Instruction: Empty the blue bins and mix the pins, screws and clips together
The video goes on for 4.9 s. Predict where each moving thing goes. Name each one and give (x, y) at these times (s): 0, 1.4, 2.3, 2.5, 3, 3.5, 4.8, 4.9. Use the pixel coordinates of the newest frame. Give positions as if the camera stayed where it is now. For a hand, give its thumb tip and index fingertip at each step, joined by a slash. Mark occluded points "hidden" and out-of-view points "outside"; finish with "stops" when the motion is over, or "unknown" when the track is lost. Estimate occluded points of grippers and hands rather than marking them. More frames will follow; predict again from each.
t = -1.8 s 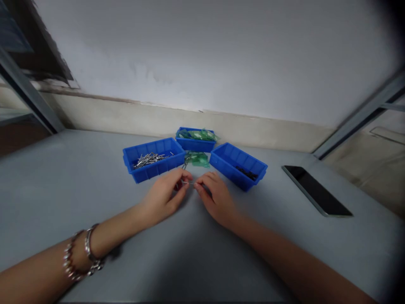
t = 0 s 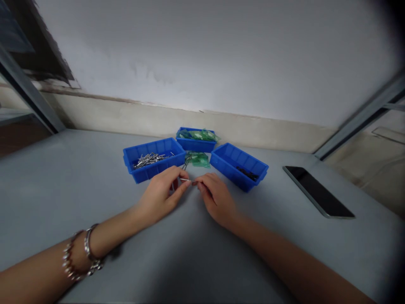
left hand: (189, 182)/(188, 183) (164, 154)/(161, 150) (150, 154)/(145, 157) (151, 154)/(145, 157) (153, 154)/(146, 154) (159, 157)/(154, 156) (174, 178)/(177, 176) (172, 180)/(174, 177)
right hand: (201, 184)/(193, 189) (181, 176)/(183, 163) (193, 164)/(190, 163) (193, 165)/(191, 164) (195, 165)/(191, 164) (193, 163)/(191, 158) (217, 181)/(211, 178) (219, 180)/(213, 178)

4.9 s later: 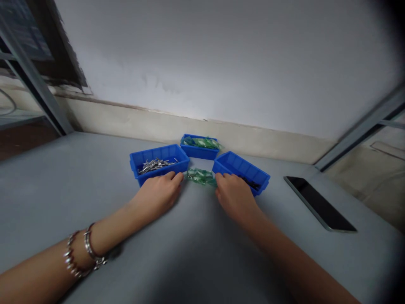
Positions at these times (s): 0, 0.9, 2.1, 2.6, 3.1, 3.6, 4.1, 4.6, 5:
small green plastic bag: (201, 178) (202, 189) (199, 189) (198, 191) (198, 191) (196, 185) (197, 184) (201, 182) (198, 191)
left hand: (177, 186)/(179, 184) (196, 185)/(193, 183) (196, 189)/(189, 192) (196, 189)/(187, 194) (196, 191)/(189, 195) (196, 187)/(191, 189) (196, 187)/(193, 188) (187, 172)/(191, 178) (197, 185)/(196, 177)
right hand: (223, 188)/(217, 186) (204, 180)/(206, 180) (206, 146)/(209, 144) (212, 143)/(211, 138) (215, 142)/(212, 143) (198, 176)/(198, 170) (197, 192)/(196, 193) (204, 190)/(200, 187) (210, 191)/(199, 187)

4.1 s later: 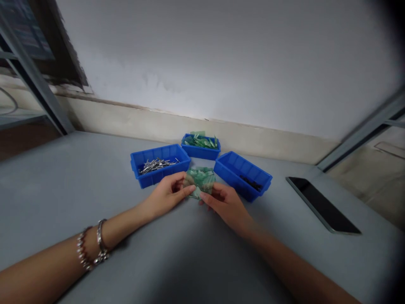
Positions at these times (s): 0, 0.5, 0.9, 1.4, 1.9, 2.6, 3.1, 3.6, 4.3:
small green plastic bag: (199, 186) (204, 184) (200, 192) (199, 184) (201, 186) (197, 186) (197, 183) (200, 191) (201, 198)
left hand: (198, 188)/(195, 189) (189, 173)/(193, 179) (199, 186)/(198, 178) (198, 185)/(192, 172) (200, 190)/(196, 176) (199, 190)/(190, 191) (198, 189)/(189, 190) (188, 193)/(196, 191) (183, 188)/(198, 180)
right hand: (199, 193)/(198, 194) (206, 191)/(202, 189) (212, 192)/(202, 189) (206, 187)/(207, 172) (203, 191)/(200, 195) (206, 191)/(205, 186) (206, 190)/(206, 186) (219, 176)/(210, 199) (205, 194)/(203, 194)

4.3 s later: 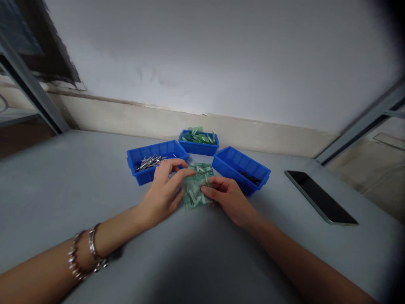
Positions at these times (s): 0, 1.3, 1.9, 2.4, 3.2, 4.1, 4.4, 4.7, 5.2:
small green plastic bag: (197, 193) (197, 133) (198, 134) (198, 134) hidden hidden hidden hidden hidden
small green plastic bag: hidden (194, 170) (194, 170) (194, 170) (197, 172) (200, 172) (201, 167) (201, 171) (199, 179)
left hand: (179, 183)/(195, 175) (180, 185)/(190, 174) (181, 188)/(192, 178) (183, 188)/(192, 181) (184, 187)/(192, 180) (187, 183)/(190, 169) (190, 180)/(186, 169) (192, 179)/(191, 182) (192, 179)/(190, 185)
right hand: (201, 189)/(200, 189) (205, 135)/(200, 137) (194, 150)/(193, 141) (200, 179)/(198, 169) (207, 178)/(201, 173) (210, 174)/(202, 167) (206, 173)/(209, 162) (201, 178)/(205, 167) (197, 181)/(197, 182)

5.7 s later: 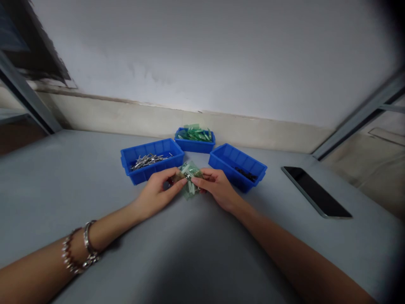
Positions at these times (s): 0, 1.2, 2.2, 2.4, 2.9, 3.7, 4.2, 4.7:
left hand: (187, 179)/(183, 187) (190, 184)/(186, 193) (188, 187)/(183, 197) (188, 185)/(187, 193) (189, 183)/(188, 192) (189, 185)/(188, 189) (184, 176)/(181, 176) (179, 177)/(186, 175)
right hand: (192, 179)/(191, 181) (191, 183)/(191, 187) (190, 183)/(189, 187) (191, 184)/(188, 185) (191, 183)/(188, 184) (193, 182)/(191, 182) (199, 167)/(198, 178) (199, 168)/(195, 185)

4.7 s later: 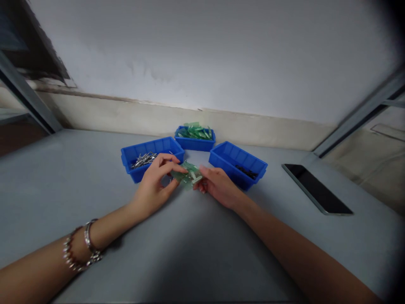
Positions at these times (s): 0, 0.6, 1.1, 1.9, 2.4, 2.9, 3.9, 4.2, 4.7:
small green plastic bag: (189, 175) (187, 179) (190, 132) (194, 130) stops
small green plastic bag: hidden hidden (187, 171) (187, 171) (187, 171) (187, 171) (191, 181) (191, 185) (194, 182)
left hand: (179, 175)/(186, 173) (174, 173)/(181, 162) (175, 174)/(180, 163) (176, 177)/(183, 169) (176, 177)/(184, 170) (177, 177)/(184, 171) (180, 185)/(190, 177) (180, 186)/(191, 180) (186, 177)/(188, 170)
right hand: (199, 165)/(195, 182) (192, 180)/(196, 185) (199, 138)/(194, 138) (200, 133)/(199, 137) (194, 162)/(194, 160) (195, 180)/(192, 167) (194, 184)/(194, 180) (197, 186)/(195, 172) (201, 181)/(203, 168)

